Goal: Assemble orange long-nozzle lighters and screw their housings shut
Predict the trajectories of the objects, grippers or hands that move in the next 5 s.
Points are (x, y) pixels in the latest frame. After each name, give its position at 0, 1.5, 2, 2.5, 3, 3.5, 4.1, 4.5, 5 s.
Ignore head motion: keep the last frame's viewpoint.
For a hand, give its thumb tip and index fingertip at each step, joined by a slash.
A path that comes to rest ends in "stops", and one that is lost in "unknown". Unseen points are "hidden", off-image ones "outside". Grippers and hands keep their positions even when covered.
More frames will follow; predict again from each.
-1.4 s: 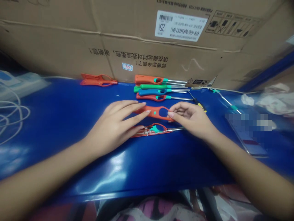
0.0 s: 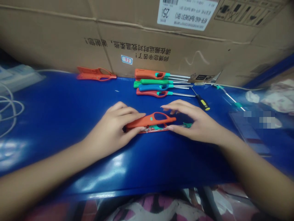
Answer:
orange long-nozzle lighter: (152, 129) (146, 130) (152, 127) (153, 119) (154, 119) (154, 132) (153, 119) (152, 123) (150, 119)
orange lighter housing half: (150, 120) (146, 128) (151, 126) (153, 118) (153, 119) (154, 131) (152, 118) (152, 123) (149, 119)
left hand: (144, 127)/(147, 116) (138, 134)/(141, 127) (143, 131)/(145, 126) (141, 127)/(145, 118) (144, 114)/(146, 116) (147, 136)/(154, 129) (141, 124)/(146, 118) (143, 130)/(145, 127) (140, 127)/(143, 122)
right hand: (169, 128)/(162, 109) (159, 132)/(152, 124) (164, 127)/(160, 126) (171, 119)/(168, 116) (164, 129)/(159, 115) (162, 133)/(157, 130) (172, 120)/(170, 121) (167, 127)/(163, 118) (175, 118)/(172, 115)

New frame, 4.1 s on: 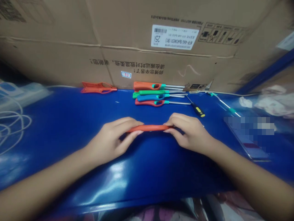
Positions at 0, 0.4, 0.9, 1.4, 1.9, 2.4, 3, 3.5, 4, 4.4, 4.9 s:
orange long-nozzle lighter: (151, 128) (150, 132) (148, 128) (144, 136) (147, 139) (150, 131) (150, 133) (156, 135) stops
orange lighter housing half: (150, 127) (150, 131) (147, 127) (143, 136) (146, 138) (149, 131) (148, 133) (155, 134) stops
black and yellow screwdriver: (196, 108) (196, 108) (196, 108) (196, 108) (196, 108) (196, 108) (197, 104) (148, 112) (117, 115) stops
left hand: (139, 133)/(144, 127) (142, 139)/(144, 136) (139, 135)/(142, 131) (146, 141)/(137, 149) (143, 144)/(142, 144) (141, 137)/(144, 128) (137, 139)/(139, 133) (142, 145)/(142, 138) (110, 105)/(111, 102) (111, 110)/(111, 103) (111, 111)/(112, 102)
right hand: (168, 128)/(167, 129) (164, 134)/(160, 127) (172, 126)/(169, 123) (166, 135)/(163, 132) (163, 138)/(163, 137) (171, 131)/(174, 129) (195, 113)/(196, 108) (159, 113)/(149, 103) (132, 118)/(127, 110) stops

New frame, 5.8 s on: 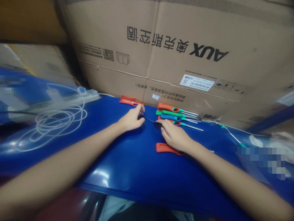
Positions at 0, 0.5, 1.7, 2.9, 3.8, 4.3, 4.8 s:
orange long-nozzle lighter: (169, 149) (169, 149) (169, 149) (169, 149) (169, 149) (173, 152) (176, 155)
orange lighter housing half: (168, 149) (168, 149) (168, 149) (168, 149) (168, 149) (173, 152) (175, 155)
black and yellow screwdriver: (157, 124) (181, 125) (186, 131) (197, 134) (198, 133) (201, 131) (192, 135)
left hand: (143, 120)/(145, 113) (152, 120)/(156, 124) (164, 127)/(167, 127) (169, 145)/(171, 145) (171, 153)/(170, 153) (165, 154)/(172, 142) (172, 161)/(176, 147)
right hand: (162, 129)/(156, 122) (190, 125)/(185, 125) (191, 129)/(189, 132) (201, 128)/(199, 131) (194, 141)/(203, 120) (197, 135)/(213, 118) (188, 142)/(202, 123)

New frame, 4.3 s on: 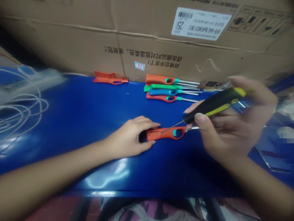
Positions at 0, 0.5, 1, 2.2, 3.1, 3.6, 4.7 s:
orange long-nozzle lighter: (167, 133) (169, 137) (169, 137) (169, 137) (181, 140) stops
orange lighter housing half: (166, 133) (168, 137) (168, 137) (168, 137) (180, 140) stops
black and yellow screwdriver: (201, 111) (186, 119) (188, 124) (185, 124) (186, 118) (199, 123) (202, 121)
left hand: (153, 141)/(162, 126) (162, 149)/(166, 131) (161, 148)/(166, 131) (162, 148)/(166, 135) (170, 149)/(179, 142) stops
right hand: (194, 116)/(231, 80) (179, 129)/(204, 95) (177, 135)/(204, 100) (169, 134)/(189, 105) (188, 121)/(177, 103) (189, 128)/(183, 111) (192, 125)/(185, 109)

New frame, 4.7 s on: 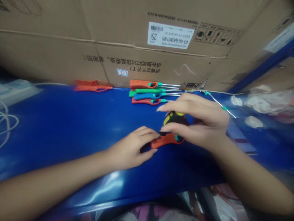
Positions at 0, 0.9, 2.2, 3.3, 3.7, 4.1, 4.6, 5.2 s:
orange long-nozzle lighter: (168, 140) (167, 140) (166, 141) (164, 141) (163, 143) (161, 137) (152, 116) (146, 84)
orange lighter housing half: (167, 140) (167, 140) (165, 140) (163, 141) (163, 143) (161, 137) (153, 116) (147, 83)
black and yellow screwdriver: (171, 122) (166, 127) (171, 124) (164, 129) (167, 129) (205, 91) (203, 101) (199, 102)
left hand: (156, 150)/(164, 142) (156, 150)/(163, 143) (157, 149)/(163, 141) (158, 148)/(162, 142) (159, 148)/(161, 144) (146, 145)/(156, 133) (141, 121)/(145, 118) (143, 87)/(140, 87)
right hand: (164, 127)/(157, 113) (171, 129)/(152, 117) (162, 127)/(158, 116) (165, 137)/(147, 126) (162, 135)/(153, 129) (205, 86)/(210, 79) (197, 105)/(199, 102) (195, 110)/(196, 105)

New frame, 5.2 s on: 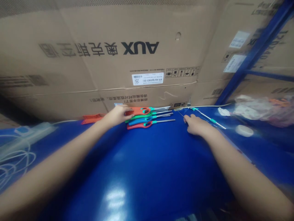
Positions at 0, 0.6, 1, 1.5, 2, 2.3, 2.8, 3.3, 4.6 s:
orange lighter housing half: (93, 117) (97, 117) (99, 117) (97, 118) (95, 125) (93, 124) (139, 153) (135, 143) (141, 164)
orange lighter housing half: (93, 121) (97, 120) (100, 120) (98, 122) (96, 128) (93, 128) (139, 157) (135, 149) (135, 149)
left hand: (135, 115)/(133, 114) (113, 113)/(113, 113) (101, 121)/(100, 121) (93, 121)/(96, 115) (97, 129)/(93, 127) (97, 129)/(92, 128) (144, 161)/(140, 152) (137, 155)/(137, 141) (135, 149)/(136, 148)
right hand: (184, 127)/(185, 122) (172, 123)/(170, 116) (166, 127)/(164, 124) (166, 130)/(165, 129) (166, 131)/(165, 130) (165, 131)/(164, 130) (153, 157)/(151, 155) (152, 141)/(155, 142) (155, 147)/(159, 150)

